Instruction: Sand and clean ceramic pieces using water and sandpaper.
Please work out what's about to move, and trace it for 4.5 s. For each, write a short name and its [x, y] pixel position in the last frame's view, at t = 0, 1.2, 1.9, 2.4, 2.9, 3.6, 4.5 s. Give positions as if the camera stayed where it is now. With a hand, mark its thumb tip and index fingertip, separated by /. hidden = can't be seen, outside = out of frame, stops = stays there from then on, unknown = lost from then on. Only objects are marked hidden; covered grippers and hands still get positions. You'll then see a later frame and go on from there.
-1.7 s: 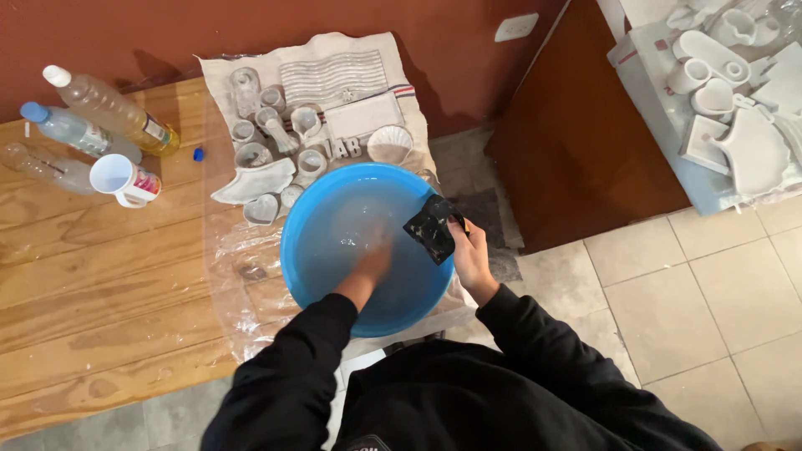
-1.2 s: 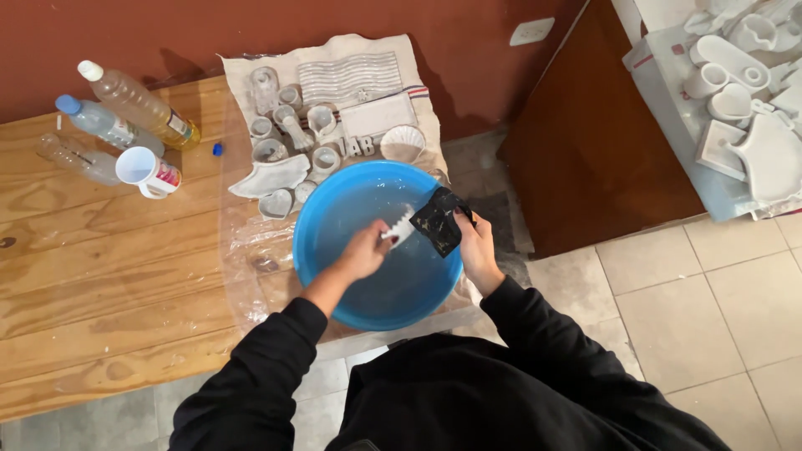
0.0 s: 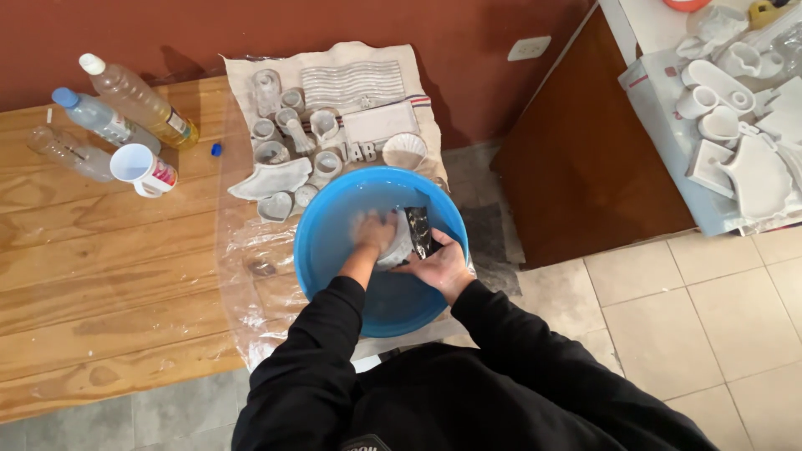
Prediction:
black sandpaper sheet with yellow backing: [420, 232] [421, 231] [433, 220] [441, 216] [406, 211] [407, 216] [387, 213]
round white ceramic dish with toothed rim: [395, 242] [396, 242] [372, 226] [356, 203] [394, 243] [380, 219] [348, 224]
left hand: [394, 212]/[376, 210] [397, 274]/[400, 233] [359, 228]/[355, 215] [344, 215]/[331, 197] [376, 252]/[388, 240] [380, 234]/[338, 193] [306, 236]/[341, 226]
right hand: [432, 229]/[407, 221] [436, 229]/[410, 220] [453, 215]/[416, 207] [452, 219]/[422, 210] [422, 211]/[397, 220] [414, 219]/[389, 222] [404, 202]/[385, 201]

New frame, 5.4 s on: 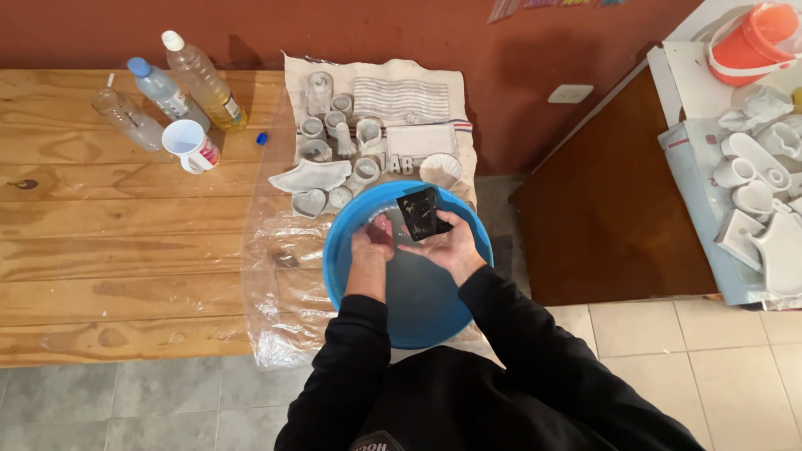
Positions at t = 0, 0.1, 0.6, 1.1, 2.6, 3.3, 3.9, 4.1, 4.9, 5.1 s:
black sandpaper sheet with yellow backing: [422, 213] [422, 215] [437, 219] [448, 224] [438, 231] [445, 232] [444, 233] [459, 222] [454, 217] [421, 230]
round white ceramic dish with toothed rim: [386, 220] [387, 221] [395, 222] [408, 231] [396, 224] [400, 221] [388, 229] [387, 229] [393, 237] [392, 237]
left hand: [363, 221]/[372, 214] [362, 224]/[370, 217] [384, 230]/[389, 227] [388, 274]/[397, 257] [397, 255]/[381, 213] [367, 231]/[377, 214] [354, 224]/[368, 222] [355, 225]/[366, 222] [367, 227]/[373, 232] [377, 225]/[380, 240]
right hand: [439, 211]/[414, 208] [439, 211]/[416, 208] [454, 222]/[428, 216] [463, 217]/[444, 214] [458, 223]/[429, 213] [464, 224]/[435, 213] [466, 229]/[439, 220] [479, 220]/[460, 203] [474, 206]/[474, 199] [433, 224]/[437, 218]

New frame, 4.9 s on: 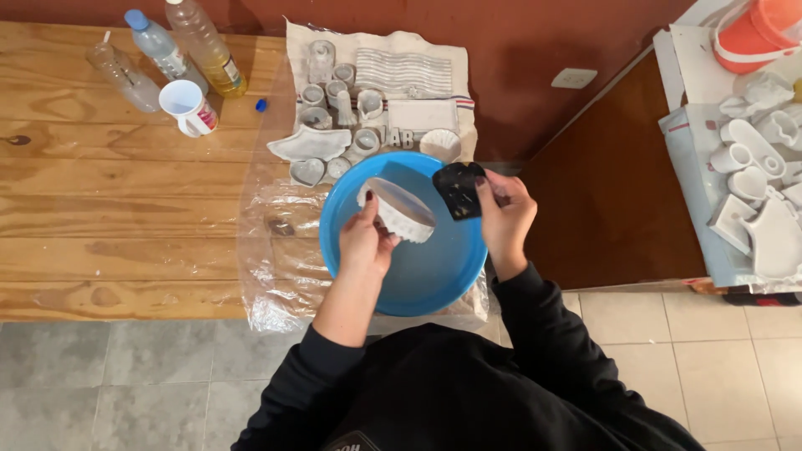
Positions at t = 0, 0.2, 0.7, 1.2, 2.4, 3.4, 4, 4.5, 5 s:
black sandpaper sheet with yellow backing: [460, 189] [428, 200] [401, 201] [401, 201] [408, 219] [419, 219] [395, 204] [405, 219] [427, 227]
left hand: [371, 198]/[377, 204] [382, 196]/[384, 211] [376, 191]/[382, 201] [387, 196]/[389, 202] [383, 196]/[381, 212] [376, 196]/[382, 202] [383, 200]/[387, 203] [388, 207]/[393, 208] [386, 207]/[394, 209]
right hand: [480, 179]/[481, 172] [440, 194]/[444, 189] [421, 234]/[406, 208] [424, 235]/[406, 212] [425, 244]/[408, 223] [434, 247]/[419, 227] [411, 223]/[397, 203] [421, 244]/[406, 220] [441, 258]/[425, 238]

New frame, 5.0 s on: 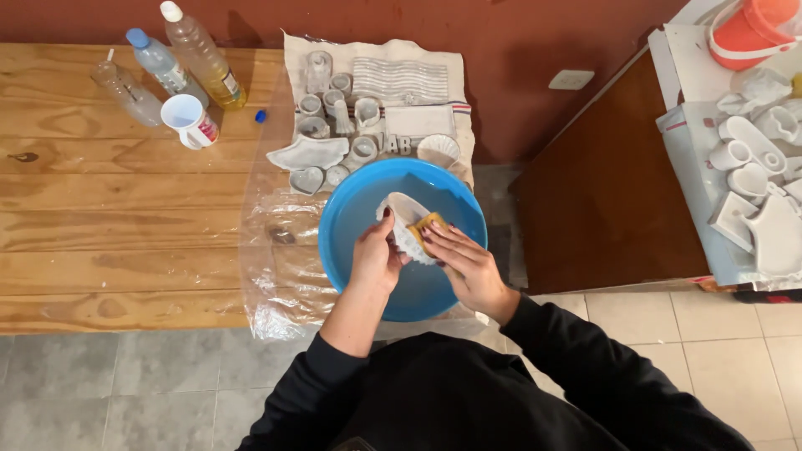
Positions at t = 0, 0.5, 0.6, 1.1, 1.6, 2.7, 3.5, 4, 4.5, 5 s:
black sandpaper sheet with yellow backing: [427, 232] [434, 227] [444, 224] [474, 212] [479, 222] [482, 223] [481, 221] [482, 223] [493, 222] [475, 234]
round white ceramic dish with toothed rim: [406, 225] [400, 224] [400, 219] [403, 223] [408, 224] [409, 212] [409, 217] [408, 202] [384, 215] [382, 222]
left hand: [387, 214]/[395, 215] [377, 212]/[384, 216] [371, 209]/[379, 206] [377, 207]/[390, 203] [382, 199]/[374, 205] [440, 229]/[422, 200] [430, 246]/[401, 184] [429, 232]/[389, 167] [391, 214]/[379, 182] [396, 228]/[367, 188]
right hand: [442, 263]/[426, 243] [453, 259]/[436, 243] [464, 253]/[447, 231] [491, 221]/[484, 204] [494, 229]/[486, 215] [499, 230]/[491, 216] [499, 225]/[490, 214] [497, 226]/[489, 214] [505, 226]/[505, 196] [484, 230]/[496, 212]

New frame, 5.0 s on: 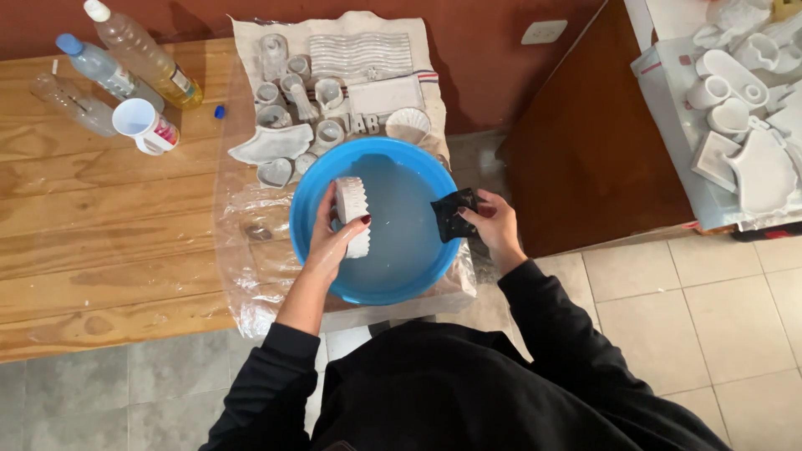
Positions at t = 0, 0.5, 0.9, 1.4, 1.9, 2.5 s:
black sandpaper sheet with yellow backing: [456, 214] [434, 217] stops
round white ceramic dish with toothed rim: [352, 217] [354, 211] [362, 201] [359, 223] [354, 240] [355, 239]
left hand: [366, 222]/[334, 183] [355, 210]/[340, 181] [349, 217]/[331, 192] [347, 233]/[334, 214] [350, 255]/[333, 237] [353, 251]/[337, 234]
right hand: [462, 210]/[475, 190] [421, 222]/[422, 198] [383, 225]/[381, 194] [418, 159]/[409, 135] [424, 133]/[431, 128] [429, 108]/[433, 106]

